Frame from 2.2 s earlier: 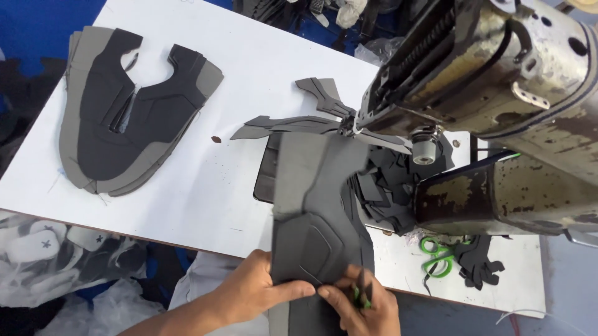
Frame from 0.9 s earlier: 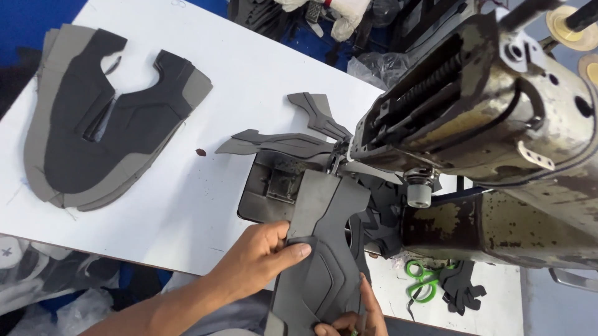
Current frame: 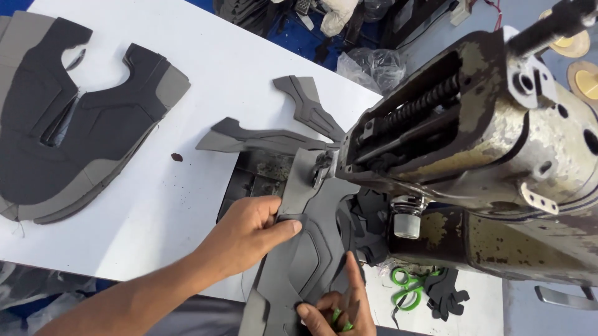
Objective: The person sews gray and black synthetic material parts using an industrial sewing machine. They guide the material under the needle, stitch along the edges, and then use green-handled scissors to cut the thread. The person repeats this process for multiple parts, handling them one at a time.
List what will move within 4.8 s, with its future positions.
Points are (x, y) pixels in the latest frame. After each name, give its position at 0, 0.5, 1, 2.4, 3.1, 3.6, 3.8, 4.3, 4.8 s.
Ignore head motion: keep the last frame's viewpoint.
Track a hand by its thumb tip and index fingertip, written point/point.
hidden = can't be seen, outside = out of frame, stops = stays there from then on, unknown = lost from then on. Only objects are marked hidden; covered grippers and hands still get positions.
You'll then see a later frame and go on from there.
green-handled thread snips: (343, 320) (353, 274) (361, 264) (336, 229) (346, 226) (346, 238) (343, 254) (336, 289) (321, 296)
gray and black shoe upper: (301, 261) (301, 240) (306, 241) (274, 223) (269, 224) (274, 218) (281, 216) (286, 212) (289, 223)
left hand: (298, 225)/(264, 235) (305, 190)/(285, 201) (291, 233)/(288, 202) (301, 173)/(317, 169) (280, 211)/(302, 164) (286, 199)/(309, 163) (293, 188)/(315, 151) (298, 185)/(320, 145) (298, 187)/(327, 148)
right hand: (306, 299)/(355, 257) (311, 264)/(358, 221) (320, 256)/(364, 214) (297, 219)/(328, 194) (318, 213)/(332, 191) (325, 213)/(343, 194) unknown

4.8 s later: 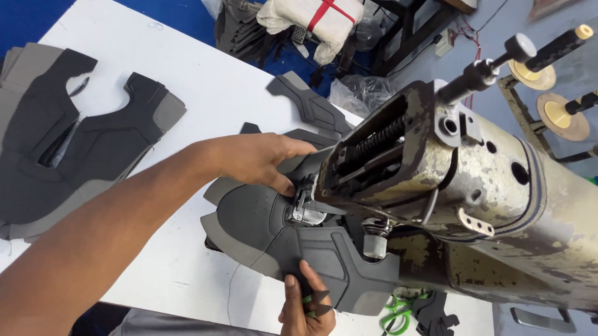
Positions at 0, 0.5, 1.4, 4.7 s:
green-handled thread snips: (315, 304) (372, 278) (309, 293) hidden
gray and black shoe upper: (285, 233) (299, 229) (308, 210) (262, 247)
gray and black shoe upper: (304, 117) (304, 117) (304, 117) (96, 191)
left hand: (293, 199)/(321, 164) (288, 214)/(286, 175) (293, 198)/(276, 172) (149, 218)/(141, 189)
right hand: (290, 280)/(300, 266) (351, 257)/(358, 257) (299, 281)/(294, 276) (235, 265)/(226, 259)

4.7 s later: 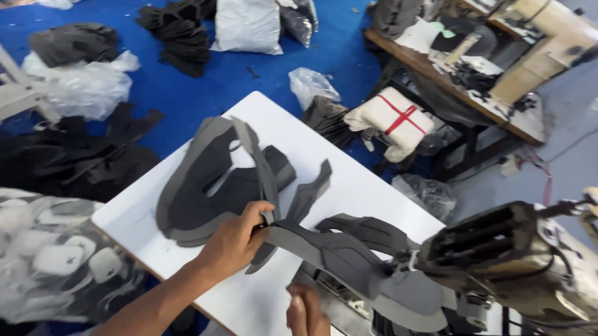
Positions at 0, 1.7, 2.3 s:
gray and black shoe upper: (374, 275) (374, 275) (365, 252)
gray and black shoe upper: (276, 201) (369, 176) (369, 176)
left hand: (266, 232)/(268, 210) (345, 285)/(321, 304) (365, 263)/(363, 264)

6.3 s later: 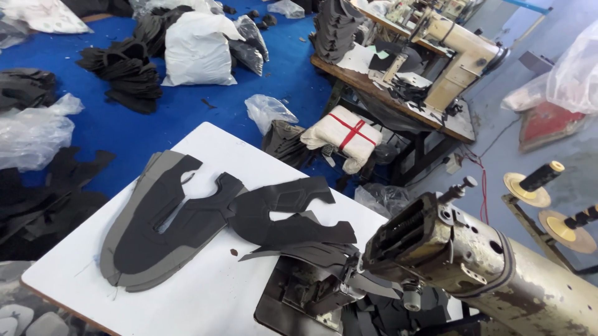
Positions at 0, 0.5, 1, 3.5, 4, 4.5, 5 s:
gray and black shoe upper: (166, 227) (166, 227) (166, 227) (264, 302) (284, 331) outside outside

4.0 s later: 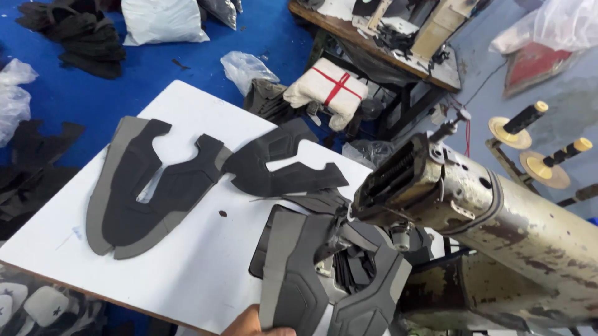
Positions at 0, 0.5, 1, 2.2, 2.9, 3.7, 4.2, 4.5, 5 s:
gray and black shoe upper: (276, 283) (296, 306) (293, 301) (306, 304) (301, 310) (303, 316) (326, 310) stops
black U-shaped overlay panel: hidden (286, 307) (277, 293) (298, 292) (295, 300) (287, 294) (294, 282) stops

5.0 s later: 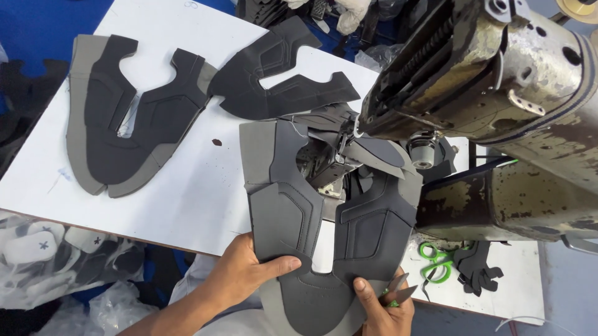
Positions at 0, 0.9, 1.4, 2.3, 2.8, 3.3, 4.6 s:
green-handled thread snips: (395, 293) (379, 292) (377, 291) (339, 272) (368, 291) (363, 300) (376, 267)
gray and black shoe upper: (324, 246) (316, 242) (314, 242) (297, 244) (320, 248) (325, 256) (335, 215)
black U-shaped overlay panel: (285, 222) (279, 216) (278, 216) (284, 227) (315, 245) (323, 252) (337, 212)
left hand: (298, 265)/(290, 255) (289, 252)/(286, 246) (288, 250)/(284, 243) (287, 266)/(287, 252) (312, 289)/(311, 272) (311, 240)/(283, 250) (321, 183)/(301, 199)
right hand: (359, 277)/(377, 251) (343, 274)/(361, 255) (343, 273)/(360, 252) (312, 266)/(325, 245) (333, 284)/(346, 261) (333, 291)/(364, 251) (339, 256)/(377, 218)

